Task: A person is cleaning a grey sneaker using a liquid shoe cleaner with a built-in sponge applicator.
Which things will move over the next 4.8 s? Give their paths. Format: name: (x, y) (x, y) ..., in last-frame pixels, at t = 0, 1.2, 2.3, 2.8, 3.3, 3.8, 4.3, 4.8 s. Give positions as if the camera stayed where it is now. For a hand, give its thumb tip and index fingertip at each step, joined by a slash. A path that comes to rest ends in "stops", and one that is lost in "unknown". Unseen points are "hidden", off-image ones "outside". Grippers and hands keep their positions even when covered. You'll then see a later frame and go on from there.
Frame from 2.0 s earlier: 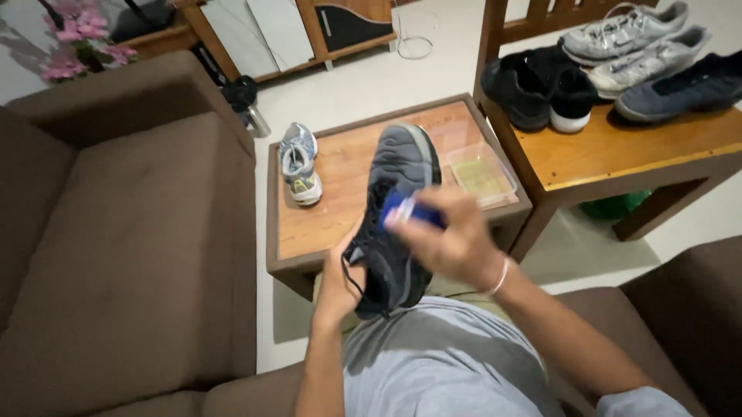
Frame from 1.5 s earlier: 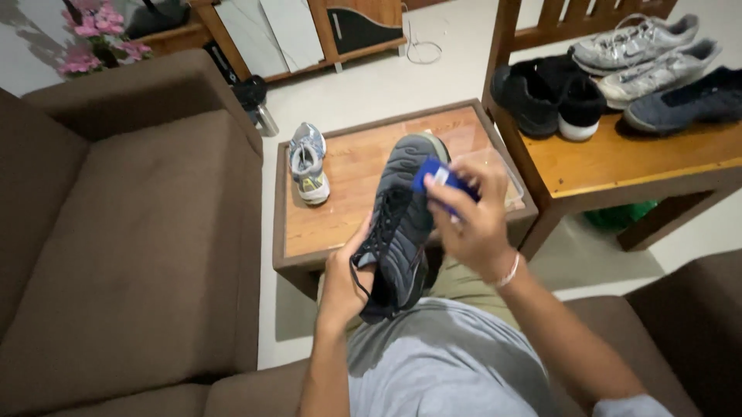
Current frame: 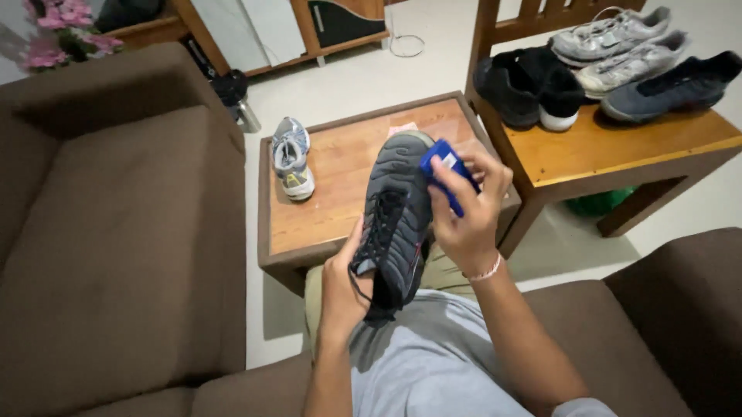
dark grey sneaker with red logo: (394, 222) (381, 216) (312, 202) (307, 199) (326, 198) (343, 203) (360, 199) (385, 211)
blue shoe cleaning applicator: (449, 174) (411, 226) (389, 267) (411, 233) (472, 163) (406, 228) (399, 248) (401, 247)
left hand: (374, 259)/(362, 211) (364, 243)/(367, 217) (340, 217)/(331, 216) (329, 232)/(321, 224) (335, 227)/(325, 214) (324, 226)/(335, 229) (326, 223)/(351, 218) (350, 255)/(346, 202)
right hand: (432, 185)/(431, 159) (403, 248)/(394, 227) (379, 286)/(370, 268) (405, 245)/(402, 229) (469, 173)/(473, 157) (403, 248)/(398, 228) (393, 265)/(383, 249) (393, 261)/(387, 262)

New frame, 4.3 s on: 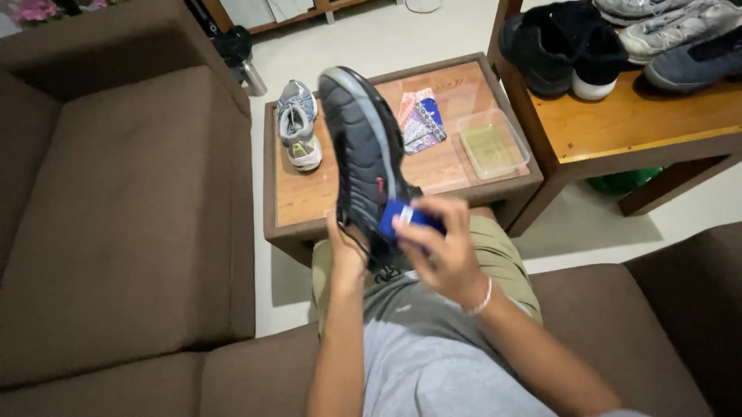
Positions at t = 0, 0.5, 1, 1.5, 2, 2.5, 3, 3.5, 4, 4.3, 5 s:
dark grey sneaker with red logo: (369, 168) (397, 181) (399, 199) (399, 201) (393, 202) (396, 206) (396, 200) (397, 190) (380, 170) (398, 157) (339, 159)
blue shoe cleaning applicator: (410, 222) (413, 222) (461, 138) (419, 173) (442, 112) (412, 183) (447, 192) (426, 227) (415, 228) (438, 188) (481, 133)
left hand: (333, 193)/(359, 187) (358, 228)/(354, 172) (358, 242)/(362, 185) (353, 241)/(357, 181) (347, 240)/(352, 186) (348, 245)/(351, 186) (352, 246)/(352, 183) (370, 217)/(367, 186) (360, 215)/(346, 184) (426, 292)/(361, 193) (280, 212)/(322, 185)
right hand: (403, 240)/(393, 222) (404, 236)/(397, 237) (446, 158)/(441, 137) (412, 187)/(401, 184) (424, 127)/(420, 104) (402, 200)/(392, 191) (436, 208)/(436, 190) (415, 247)/(416, 229) (406, 241)/(408, 217) (439, 207)/(444, 182) (476, 143)/(485, 125)

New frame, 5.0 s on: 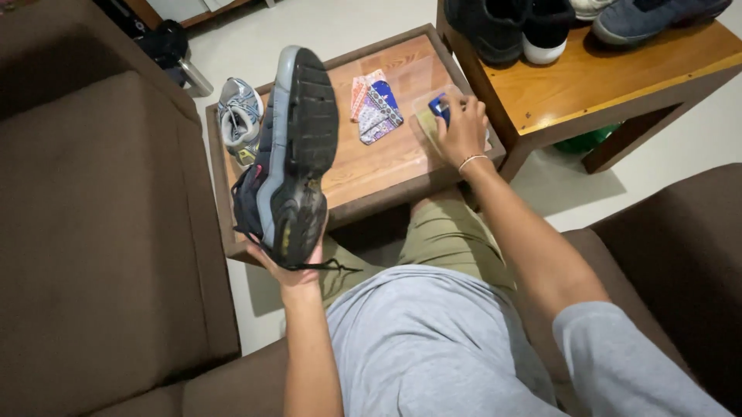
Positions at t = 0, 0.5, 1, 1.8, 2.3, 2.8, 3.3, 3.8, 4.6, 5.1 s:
dark grey sneaker with red logo: (290, 160) (339, 147) (350, 169) (345, 194) (343, 198) (342, 200) (341, 205) (328, 210) (347, 205) (341, 191)
blue shoe cleaning applicator: (441, 109) (450, 105) (401, 177) (416, 152) (399, 185) (405, 166) (400, 183) (394, 183) (409, 173) (372, 213)
left hand: (233, 228)/(277, 190) (283, 218)/(314, 202) (313, 217)/(316, 199) (331, 254)/(290, 222) (340, 264)/(295, 227) (326, 264)/(283, 229) (339, 273)/(293, 240) (332, 289)/(282, 255) (332, 276)/(291, 241) (332, 258)/(290, 235)
right hand: (436, 120)/(443, 101) (445, 114)/(453, 95) (387, 191)/(385, 180) (404, 168)/(395, 145) (390, 200)/(384, 177) (396, 178)/(387, 159) (394, 207)/(386, 173) (389, 203)/(370, 186) (396, 198)/(388, 176) (364, 229)/(350, 211)

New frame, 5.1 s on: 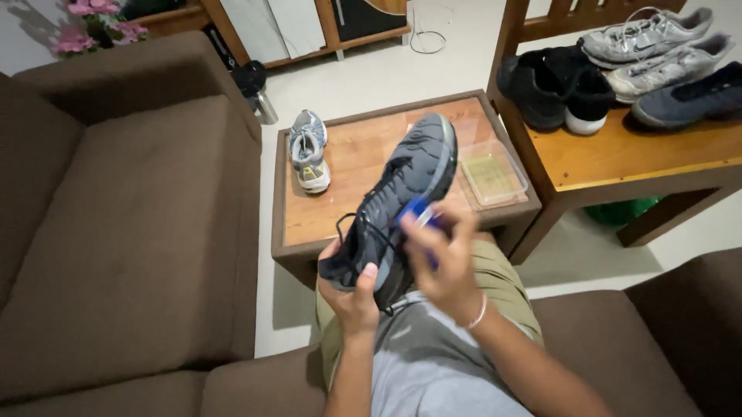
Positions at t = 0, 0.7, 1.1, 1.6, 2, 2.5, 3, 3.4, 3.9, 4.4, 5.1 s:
dark grey sneaker with red logo: (392, 208) (391, 209) (393, 213) (376, 204) (372, 211) (379, 216) (393, 221) (389, 223) (393, 228) stops
blue shoe cleaning applicator: (422, 224) (444, 180) (447, 176) (414, 197) (482, 160) (481, 149) (444, 207) (442, 202) (470, 183) (433, 219) (473, 179)
left hand: (375, 264)/(341, 239) (380, 263)/(347, 237) (389, 264)/(353, 236) (369, 252)/(340, 230) (359, 251)/(333, 233) (365, 255)/(339, 233) (371, 268)/(347, 243) (363, 270)/(345, 243) (362, 269)/(348, 245) stops
right hand: (412, 238)/(405, 218) (432, 193)/(425, 170) (435, 186)/(434, 161) (411, 212)/(398, 192) (481, 166)/(487, 152) (477, 153)/(482, 139) (437, 221)/(433, 200) (436, 213)/(433, 194) (459, 190)/(460, 174) (422, 235)/(413, 227) (465, 186)/(466, 170)

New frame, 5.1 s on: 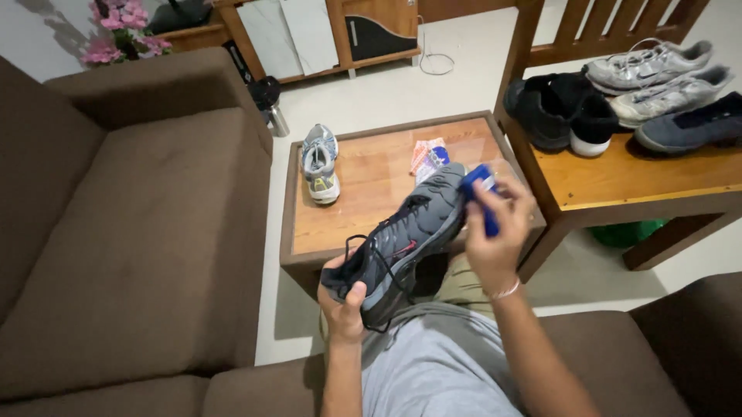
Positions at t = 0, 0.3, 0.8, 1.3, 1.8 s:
dark grey sneaker with red logo: (397, 243) (396, 240) (402, 228) (387, 229) (372, 198)
blue shoe cleaning applicator: (482, 195) (443, 235) (409, 266) (413, 254) (487, 186)
left hand: (364, 282)/(351, 256) (362, 278)/(349, 256) (363, 271)/(355, 252) (351, 263)/(335, 250) (403, 220)/(376, 213)
right hand: (474, 202)/(476, 185) (431, 245)/(427, 234) (396, 283)/(389, 269) (407, 273)/(401, 259) (486, 190)/(489, 175)

